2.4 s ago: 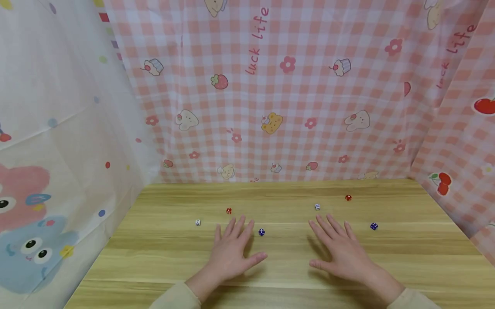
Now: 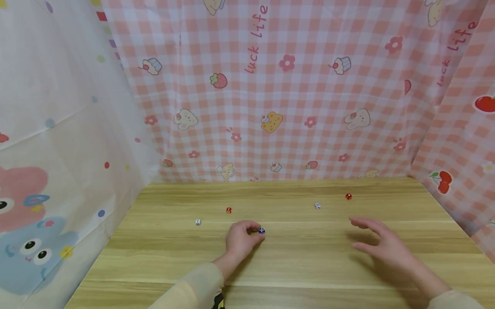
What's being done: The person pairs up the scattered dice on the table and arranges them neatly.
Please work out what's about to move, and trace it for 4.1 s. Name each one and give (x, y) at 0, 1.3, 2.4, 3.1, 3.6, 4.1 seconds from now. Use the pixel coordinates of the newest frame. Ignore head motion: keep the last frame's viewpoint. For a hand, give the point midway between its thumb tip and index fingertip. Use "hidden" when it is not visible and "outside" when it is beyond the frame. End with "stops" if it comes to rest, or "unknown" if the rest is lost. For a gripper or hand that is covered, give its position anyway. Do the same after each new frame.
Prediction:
blue die: (261, 231) (270, 239) (276, 244) (277, 245) (280, 249) (286, 261)
left hand: (261, 229) (269, 235) (276, 240) (276, 240) (279, 246) (284, 256)
right hand: (345, 228) (376, 217) (369, 218) (366, 220) stops

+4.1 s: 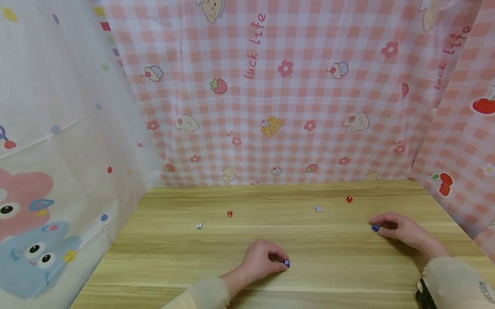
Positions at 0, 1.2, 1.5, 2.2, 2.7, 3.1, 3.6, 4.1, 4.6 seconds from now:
blue die: (286, 264) (288, 273) stops
blue die: (375, 227) (373, 232) (370, 235) (355, 243) (338, 254) (326, 261) (316, 267) (305, 272) (296, 274)
left hand: (285, 259) (287, 269) stops
right hand: (366, 224) (365, 229) (362, 231) (347, 240) (331, 250) (320, 259) (310, 263) (300, 268) (292, 270)

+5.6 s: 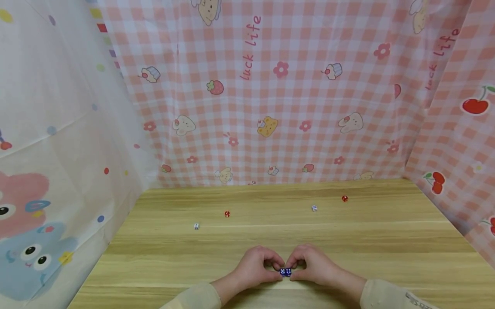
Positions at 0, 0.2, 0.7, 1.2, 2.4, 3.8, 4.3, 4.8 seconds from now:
white die: (196, 226) (196, 226) (196, 226) (196, 226) (196, 226) (196, 226) (200, 228) (213, 232)
left hand: (281, 266) (279, 266) (253, 251) (228, 236) (197, 217) (198, 223) (202, 225) (214, 229)

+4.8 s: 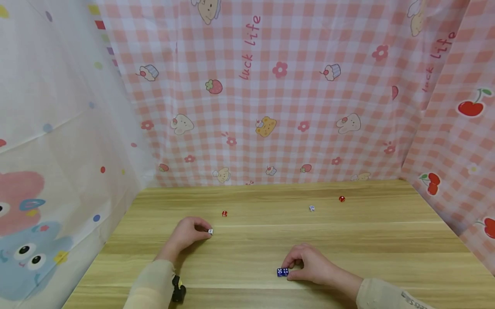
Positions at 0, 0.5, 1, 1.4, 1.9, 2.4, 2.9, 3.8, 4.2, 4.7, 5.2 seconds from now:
white die: (210, 232) (220, 234) (228, 236) (237, 239) (248, 243) (254, 246) (259, 249) (271, 255) (275, 256) stops
left hand: (212, 229) (221, 232) (229, 234) (238, 236) (248, 240) (254, 244) (259, 247) (270, 253) (273, 254) stops
right hand: (281, 267) (281, 268) (281, 268) (281, 268) (281, 267) (281, 267) (281, 267) (281, 268) (281, 268) (284, 267) (290, 263)

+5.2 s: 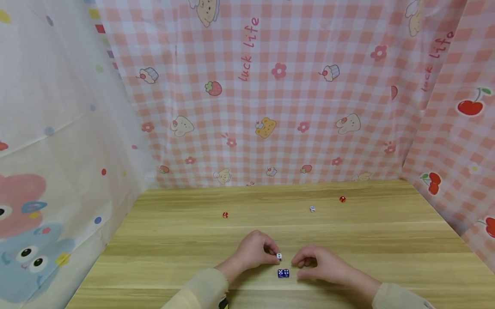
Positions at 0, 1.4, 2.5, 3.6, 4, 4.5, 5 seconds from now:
right hand: (291, 264) (314, 227) (310, 206) (308, 205) (307, 205) stops

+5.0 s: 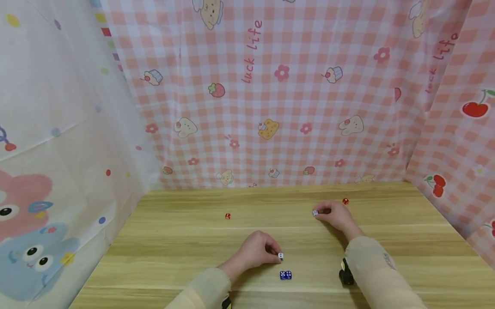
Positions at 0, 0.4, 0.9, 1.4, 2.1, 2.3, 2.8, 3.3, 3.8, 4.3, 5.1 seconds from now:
white die: (315, 213) (315, 216) (312, 224) (308, 233) (301, 244) (299, 245) (294, 251) (289, 254) stops
left hand: (278, 254) (279, 254) (279, 254) (279, 254) (279, 254) (279, 254) (279, 253) (279, 253) (278, 253) (271, 250) (249, 236)
right hand: (310, 211) (310, 215) (308, 222) (304, 231) (297, 242) (295, 244) (290, 248) (286, 252) stops

